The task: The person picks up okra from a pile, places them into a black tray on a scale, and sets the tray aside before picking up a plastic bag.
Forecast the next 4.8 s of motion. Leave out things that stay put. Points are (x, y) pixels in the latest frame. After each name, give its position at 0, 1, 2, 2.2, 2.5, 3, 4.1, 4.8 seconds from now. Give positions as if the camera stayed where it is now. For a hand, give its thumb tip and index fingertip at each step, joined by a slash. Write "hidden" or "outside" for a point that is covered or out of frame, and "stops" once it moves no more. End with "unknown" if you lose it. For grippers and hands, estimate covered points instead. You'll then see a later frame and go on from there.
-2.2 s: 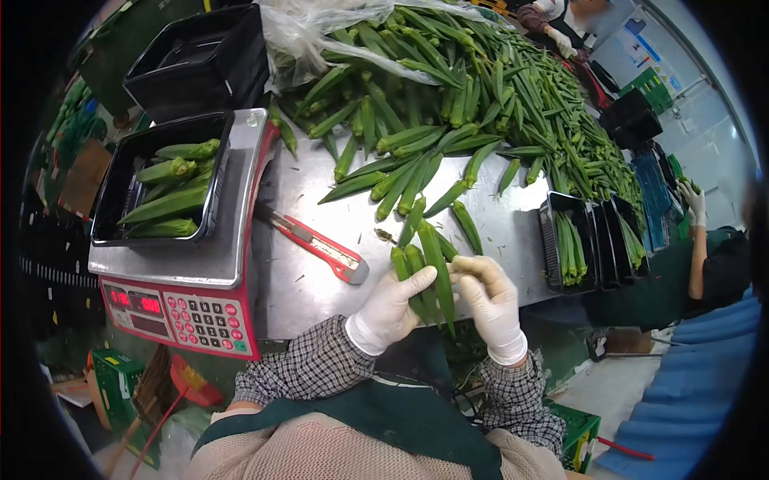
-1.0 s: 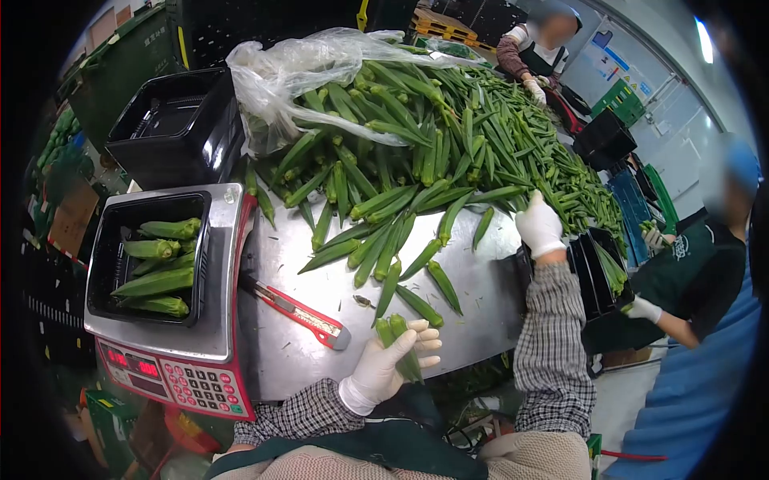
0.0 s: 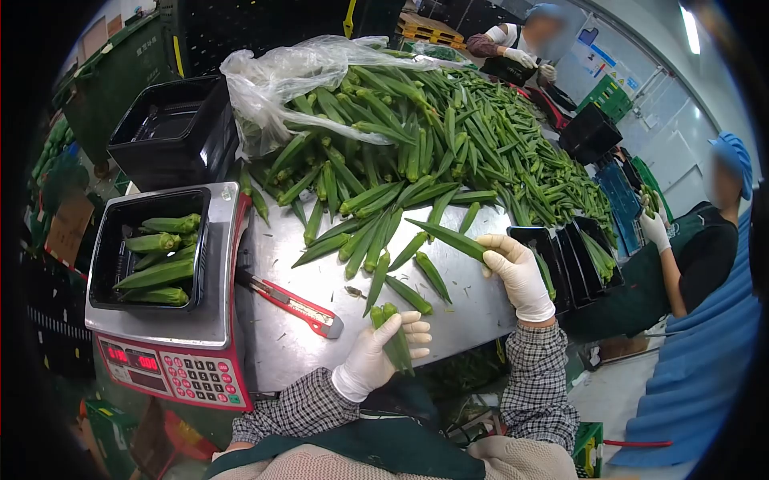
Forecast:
bunch of green okra: (392, 337) (407, 324) (324, 374) (157, 283) (117, 228) (118, 204) (128, 175) (80, 209)
green okra pod: (451, 239) (407, 317) (309, 388) hidden hidden hidden hidden hidden
green okra pod: (473, 197) (461, 201) (351, 388) (128, 333) hidden hidden hidden hidden
left hand: (394, 316)/(416, 315) (411, 330)/(422, 315) (336, 431)/(340, 388) (112, 372)/(68, 340) (91, 272)/(90, 241) (86, 264)/(86, 227) (92, 238)/(91, 208) (81, 228)/(85, 209)
right hand: (484, 255)/(478, 242) (477, 211)/(475, 192) (386, 374)/(362, 327) (407, 347)/(388, 314) (435, 341)/(421, 320) (436, 335)/(426, 315) (432, 332)/(422, 318) (180, 271)/(211, 273)

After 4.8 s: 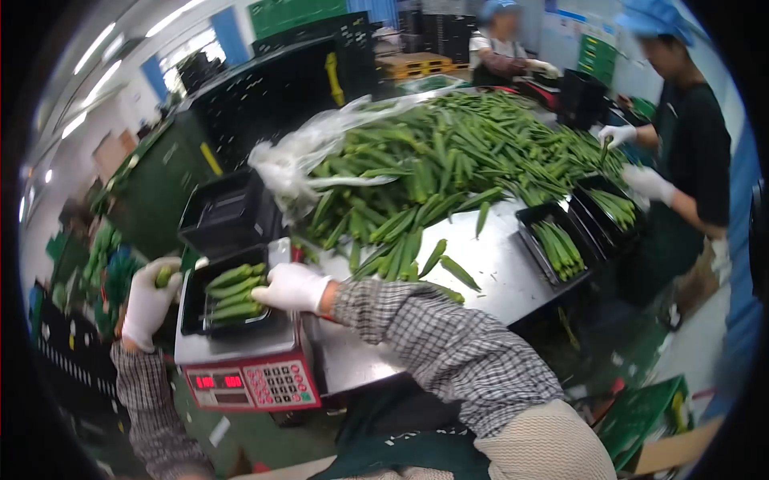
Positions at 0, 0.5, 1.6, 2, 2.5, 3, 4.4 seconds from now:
black plastic tray: (228, 295) (500, 226) (564, 231) stops
black plastic tray: (223, 206) (226, 206) (228, 290) (240, 292) (225, 292) stops
bunch of green okra: (165, 276) (208, 235) (223, 329) (216, 284) (241, 292) (240, 281) (240, 281)
left hand: (176, 276)/(177, 265) (211, 235)/(215, 214) (235, 331)/(233, 318) (234, 288)/(229, 270) (255, 298)/(251, 272) (420, 333)/(434, 330) (380, 321)/(381, 319)
right hand: (255, 293)/(278, 296) (547, 257)/(547, 270) (524, 271)/(532, 256) (534, 275)/(541, 260) (480, 276)/(477, 262) (452, 238)/(448, 235) (411, 234)/(392, 221)

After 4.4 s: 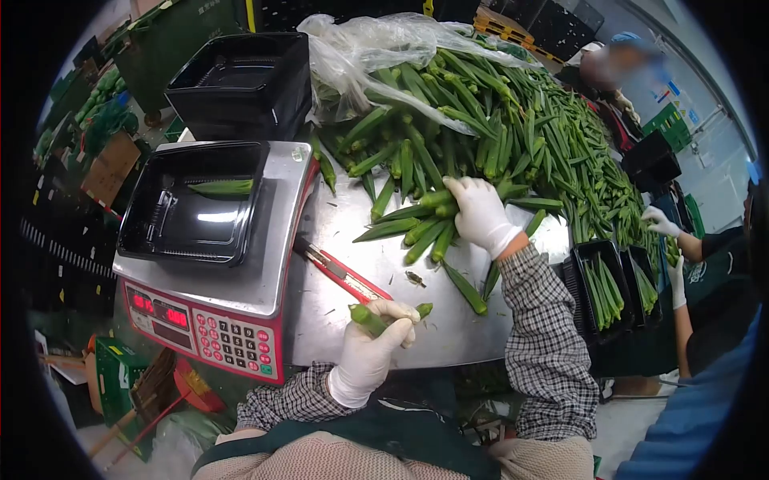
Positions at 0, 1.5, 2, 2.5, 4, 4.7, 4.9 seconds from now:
bunch of green okra: (375, 322) (426, 322) (421, 314) (409, 316) (426, 318) stops
green okra pod: hidden (470, 211) (463, 200) (417, 312) hidden hidden hidden
green okra pod: hidden hidden hidden hidden (510, 201) (444, 329) (460, 343)
left hand: (403, 322)/(404, 317) (446, 329)/(451, 313) (437, 315)/(440, 294) (427, 312)/(430, 293) (440, 324)/(444, 294) (439, 321)/(445, 302) (447, 326)/(449, 307)
right hand: (464, 208)/(449, 182) (492, 259)/(494, 237) (483, 213)/(479, 194) (469, 312)/(471, 298) (520, 208)/(516, 199) (462, 296)/(460, 278) (468, 302)/(468, 290)

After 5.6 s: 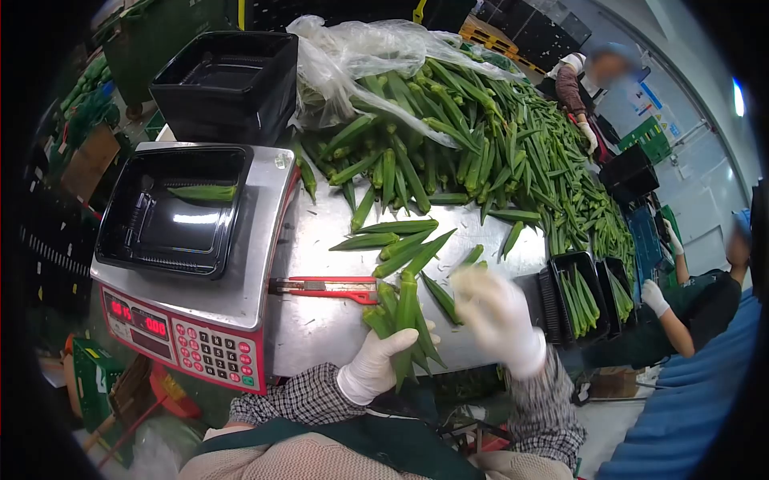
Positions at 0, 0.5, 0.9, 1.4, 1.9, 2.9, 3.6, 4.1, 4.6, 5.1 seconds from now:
bunch of green okra: (401, 324) (402, 328) (414, 355) (260, 400) (195, 202) (180, 212) stops
green okra pod: (406, 314) (411, 321) (434, 358) hidden hidden hidden hidden hidden hidden hidden
green okra pod: (399, 227) (455, 220) (484, 371) (302, 413) hidden hidden hidden hidden hidden hidden
bunch of green okra: hidden hidden hidden hidden (496, 268) (402, 340) (401, 341) (401, 344) (397, 336) (409, 340)
left hand: (411, 333)/(418, 309) (418, 342)/(421, 317) (436, 395)/(451, 339) outside/(263, 405) (164, 240)/(162, 155) (411, 333)/(421, 332) (411, 327)/(427, 331) (413, 330)/(427, 334) (407, 328)/(431, 326) (422, 346)/(428, 325)
right hand: (461, 304)/(457, 287) (477, 234)/(477, 222) (490, 358)/(492, 346) (416, 289)/(414, 271) (498, 276)/(507, 257) (481, 330)/(484, 318) (519, 223)/(517, 213) (505, 236)/(507, 223) (432, 376)/(420, 361) (506, 208)/(514, 200)

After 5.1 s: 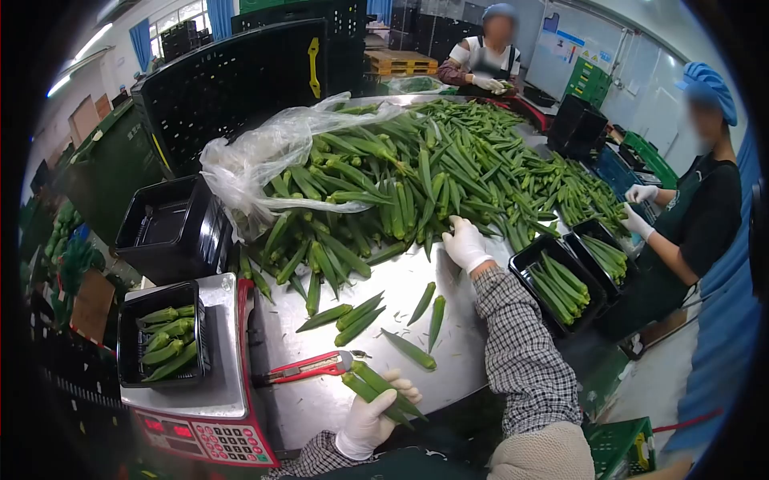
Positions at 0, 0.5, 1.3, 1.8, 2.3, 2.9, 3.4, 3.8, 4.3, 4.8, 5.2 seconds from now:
bunch of green okra: (380, 394) (380, 398) (382, 395) (382, 395) (378, 398) (381, 394) (399, 423) (386, 433) outside (157, 327) (92, 316)
green okra pod: hidden (472, 280) (393, 381) (385, 377) (386, 382) (387, 380) hidden hidden hidden hidden hidden
green okra pod: (410, 350) (410, 350) (410, 350) (408, 350) (409, 348) (466, 356) (417, 414) hidden hidden hidden hidden
left hand: (391, 396)/(395, 375) (385, 390)/(396, 380) (393, 400)/(401, 387) (395, 403)/(401, 391) (395, 405)/(400, 390) (399, 404)/(405, 388) (413, 441)/(427, 409) (398, 444)/(408, 414) outside/(269, 455) (157, 348)/(149, 317) (101, 336)/(96, 310)
right hand: (446, 235)/(452, 222) (511, 282)/(509, 278) (419, 357)/(419, 349) (429, 361)/(427, 356) (422, 367)/(428, 355) (482, 356)/(483, 347) (412, 410)/(411, 400) (381, 423)/(370, 394) (402, 400)/(393, 379) (413, 387)/(408, 380) (413, 385)/(408, 379)

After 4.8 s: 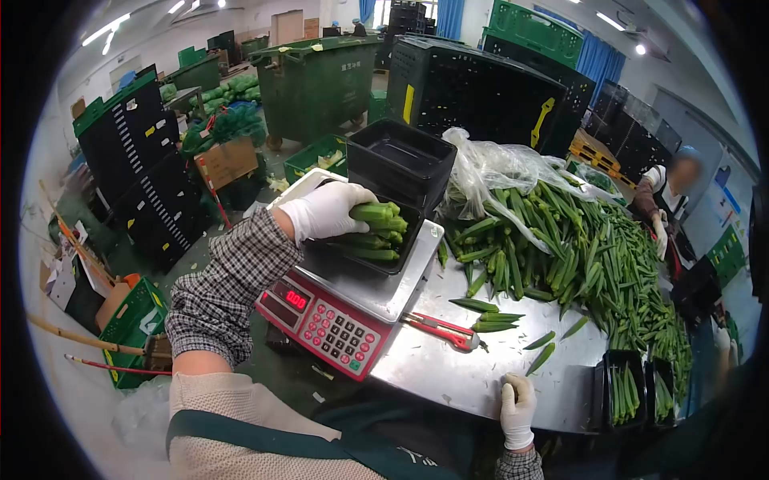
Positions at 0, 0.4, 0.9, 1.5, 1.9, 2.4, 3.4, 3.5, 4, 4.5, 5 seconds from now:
black plastic tray: (367, 234) (367, 234) (367, 234) (367, 234) (367, 234) (367, 234) (649, 388) (648, 391) (637, 382) stops
black plastic tray: (401, 151) (401, 151) (401, 151) (401, 151) (401, 151) (401, 151) (401, 151) (401, 151) (409, 153) (418, 120) (379, 229)
bunch of green okra: (379, 216) (345, 163) (350, 186) (355, 191) (366, 202) (285, 179) (404, 161) (411, 163) (407, 170) (401, 135) (390, 233)
left hand: (365, 228)/(374, 205) (342, 181)/(352, 163) (344, 212)/(352, 192) (347, 212)/(350, 191) (353, 213)/(360, 195) (283, 197)/(294, 179) (405, 169)/(416, 155) (409, 167)/(423, 153) (398, 172)/(411, 165) (402, 147)/(407, 136) (391, 260)/(390, 232)
right hand: (507, 388)/(507, 381) (506, 388)/(505, 382) (506, 387)/(504, 383) (505, 387)/(504, 381) (504, 387)/(503, 381) (442, 312)/(447, 298) (648, 417)/(638, 426) (645, 422)/(634, 432) (648, 409)/(631, 420) (606, 407)/(602, 415) (546, 391)/(549, 394)

